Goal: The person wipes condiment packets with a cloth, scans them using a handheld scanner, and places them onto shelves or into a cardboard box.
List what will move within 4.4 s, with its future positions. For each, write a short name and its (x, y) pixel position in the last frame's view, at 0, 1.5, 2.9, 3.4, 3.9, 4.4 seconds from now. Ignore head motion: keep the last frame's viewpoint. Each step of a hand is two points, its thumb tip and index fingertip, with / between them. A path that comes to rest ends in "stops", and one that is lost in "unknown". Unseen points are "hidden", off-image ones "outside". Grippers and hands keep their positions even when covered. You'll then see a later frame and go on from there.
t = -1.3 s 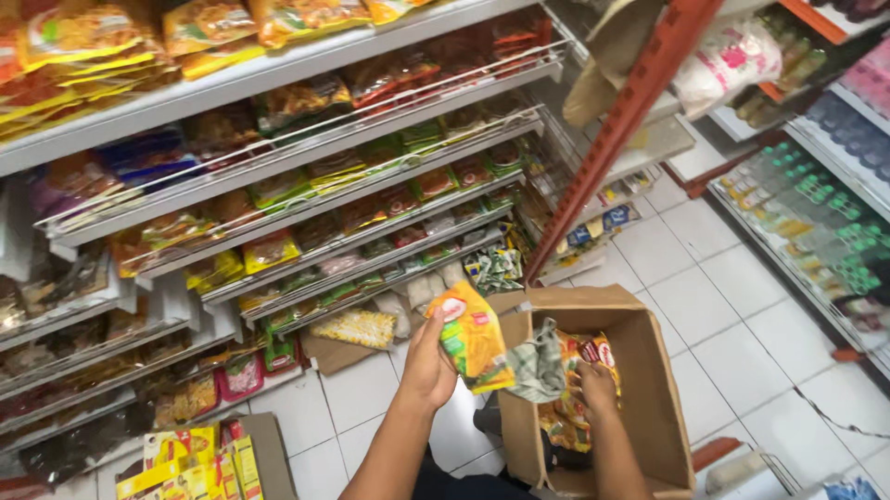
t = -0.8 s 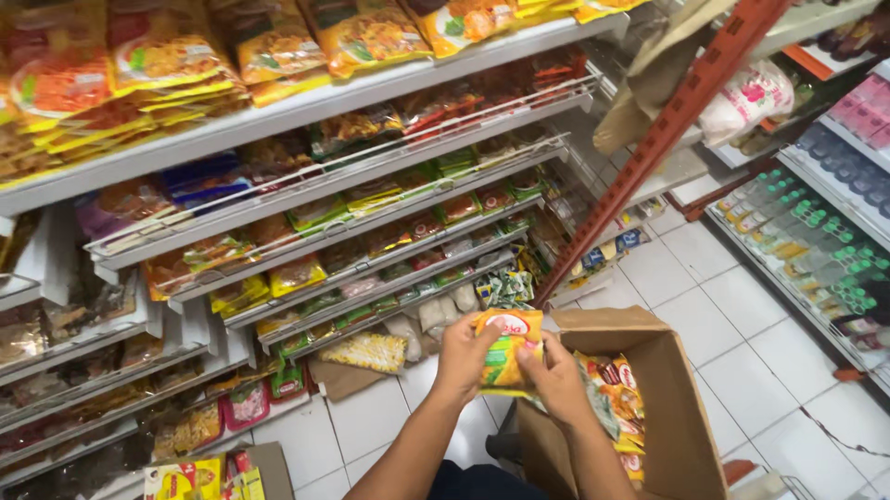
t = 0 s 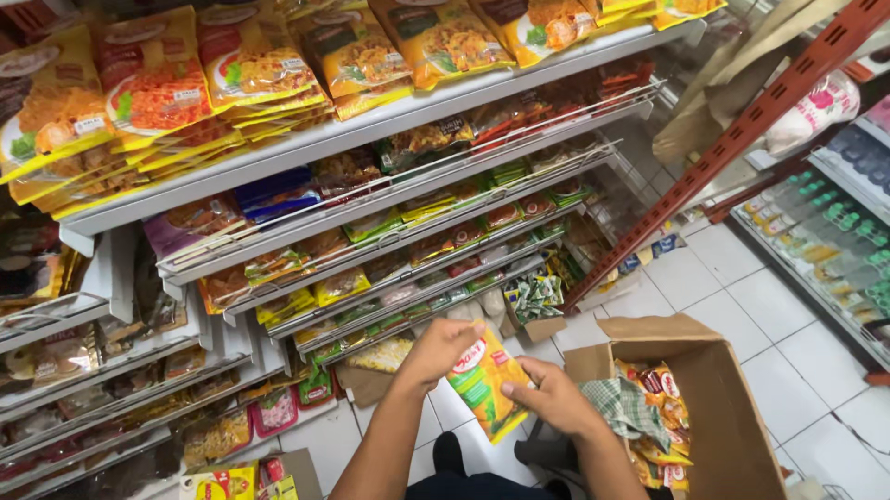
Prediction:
yellow and green Sasa packet: (489, 383) (595, 365) (607, 333) (630, 333) (607, 333) (544, 380)
black handheld barcode scanner: hidden (635, 443) (696, 434) (671, 417) (646, 427) (606, 433)
left hand: (483, 327)/(489, 342) (571, 336)/(617, 344) (598, 322)/(608, 315) (610, 319)/(630, 313) (571, 321)/(611, 313) (540, 351)/(562, 351)
right hand: (505, 390)/(499, 381) (660, 425)/(654, 421) (711, 471)/(703, 453) (685, 455)/(683, 426) (657, 453)/(655, 447) (625, 457)/(624, 445)

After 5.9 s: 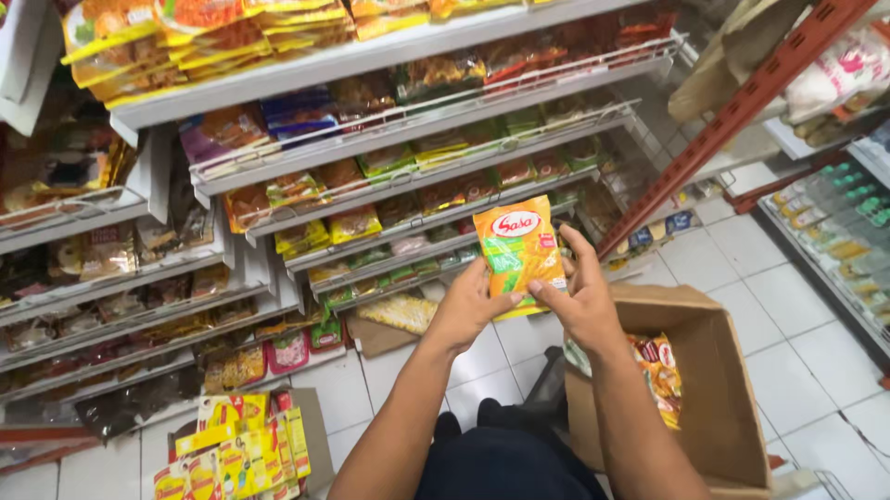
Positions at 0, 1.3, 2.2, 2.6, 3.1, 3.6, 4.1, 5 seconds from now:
yellow and green Sasa packet: (520, 254) outside outside outside outside outside hidden hidden
left hand: (522, 295)/(516, 255) outside outside outside outside outside (676, 263)/(678, 257) (660, 362)/(653, 355)
right hand: (535, 284)/(553, 235) outside outside outside outside outside (689, 280)/(694, 273) (653, 413)/(647, 404)

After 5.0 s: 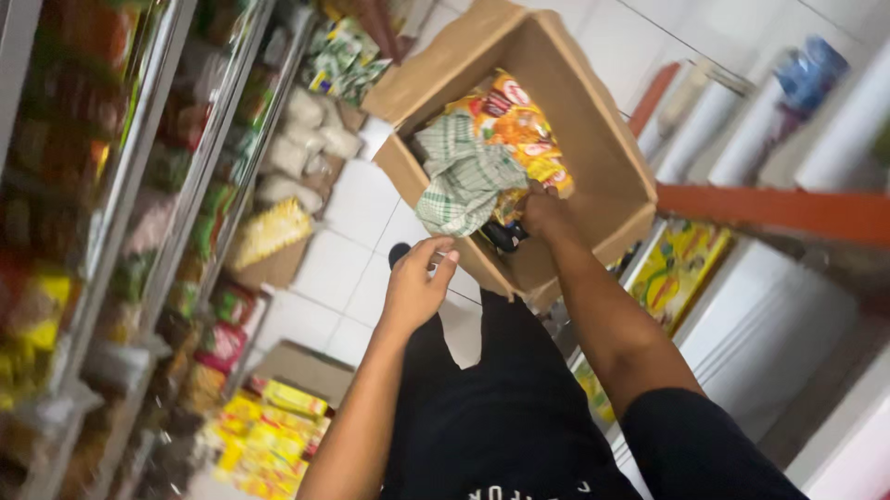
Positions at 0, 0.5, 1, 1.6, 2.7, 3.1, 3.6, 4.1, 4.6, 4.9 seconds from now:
orange and red Sasa packet: (512, 208) (515, 212) (534, 224) (481, 256) (384, 297) (373, 311) (324, 413) (268, 497) (247, 496) (233, 495)
green and white checked cloth: (463, 175) (463, 175) (463, 175) (463, 175) (451, 188) (435, 289) (373, 366) (291, 475) (260, 483) (275, 444)
left hand: (451, 257)/(447, 245) (501, 265)/(492, 253) (529, 218)/(529, 204) (396, 327)/(447, 275) (340, 306)/(365, 277) (352, 317)/(379, 284) (286, 422)/(310, 375) outside/(228, 485) outside/(227, 475) outside/(232, 469)
right hand: (526, 215)/(519, 208) (531, 210)/(525, 199) (539, 223)/(537, 174) (486, 200)/(481, 192) (475, 215)/(476, 214) (423, 344)/(419, 332) (313, 411)/(313, 373) outside/(281, 493) outside (243, 492)/(210, 469)

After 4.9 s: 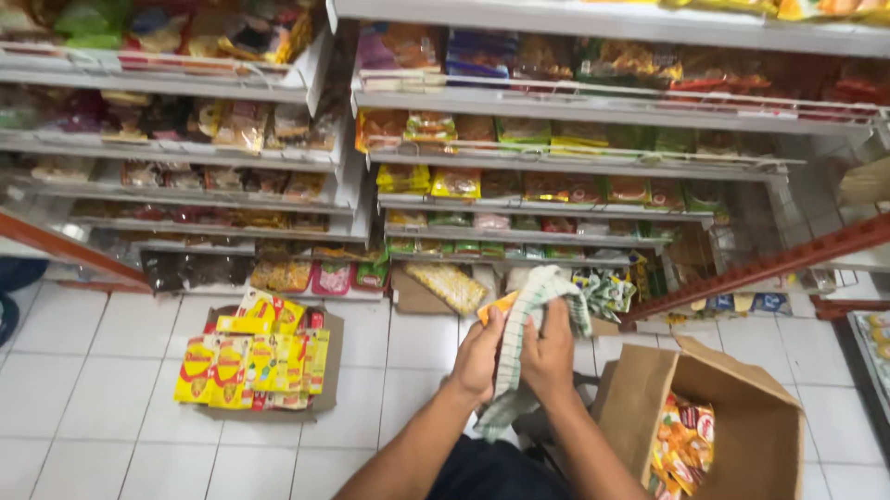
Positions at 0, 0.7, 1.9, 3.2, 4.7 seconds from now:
orange and red Sasa packet: (499, 311) (460, 302) (492, 302) (665, 401) (661, 385)
green and white checked cloth: (528, 326) (505, 351) (505, 370) (681, 372) (681, 372)
black handheld barcode scanner: (650, 476) (650, 476) (650, 476) (640, 468) (654, 446)
left hand: (490, 308)/(523, 303) (441, 283)/(482, 281) (446, 296)/(503, 283) (674, 394)/(666, 378) (636, 333)/(681, 361)
right hand: (528, 318)/(542, 290) (526, 350)/(517, 345) (555, 383)/(534, 372) (661, 457)/(653, 458) (633, 454)/(639, 461)

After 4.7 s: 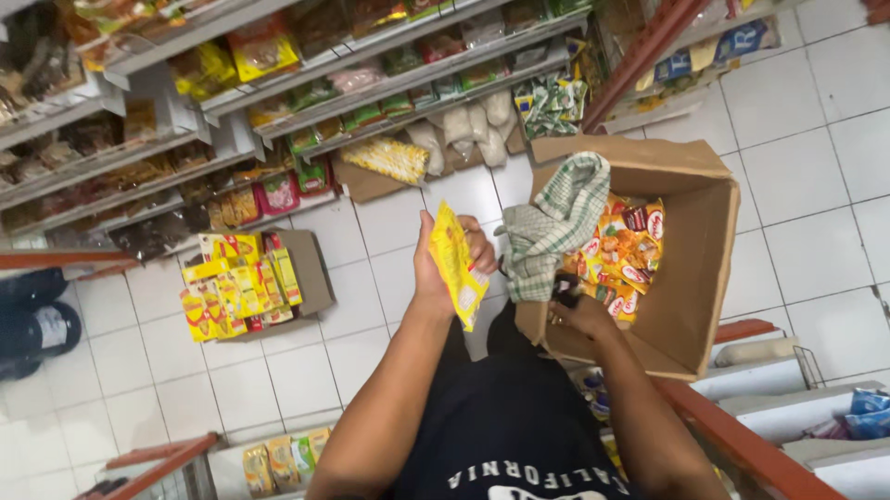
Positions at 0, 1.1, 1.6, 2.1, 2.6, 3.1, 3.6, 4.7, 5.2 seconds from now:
orange and red Sasa packet: (456, 264) (435, 231) (447, 230) (428, 278) (396, 296) (327, 297) (193, 271) outside outside
black handheld barcode scanner: (565, 292) (503, 313) (526, 304) (563, 315) (604, 327) stops
left hand: (421, 215)/(470, 230) (399, 175)/(460, 181) (408, 181)/(470, 187) (398, 257)/(417, 250) (378, 290)/(380, 269) (304, 286)/(303, 259) (186, 324)/(167, 248) outside outside
right hand: (548, 304)/(564, 305) (500, 367)/(501, 338) (526, 356)/(531, 314) (552, 345)/(572, 321) (585, 279)/(593, 282) (333, 316)/(335, 268) (208, 308)/(212, 224) outside outside

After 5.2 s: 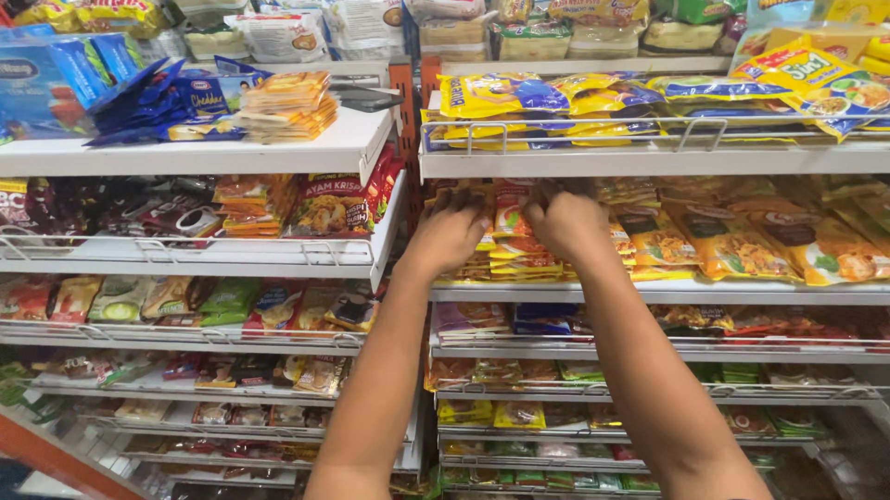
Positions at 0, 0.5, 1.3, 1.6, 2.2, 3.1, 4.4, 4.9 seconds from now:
left hand: (485, 222)/(482, 200) (488, 228)/(477, 196) outside outside outside outside outside outside
right hand: (528, 206)/(538, 195) (515, 228)/(533, 194) outside outside outside outside outside outside

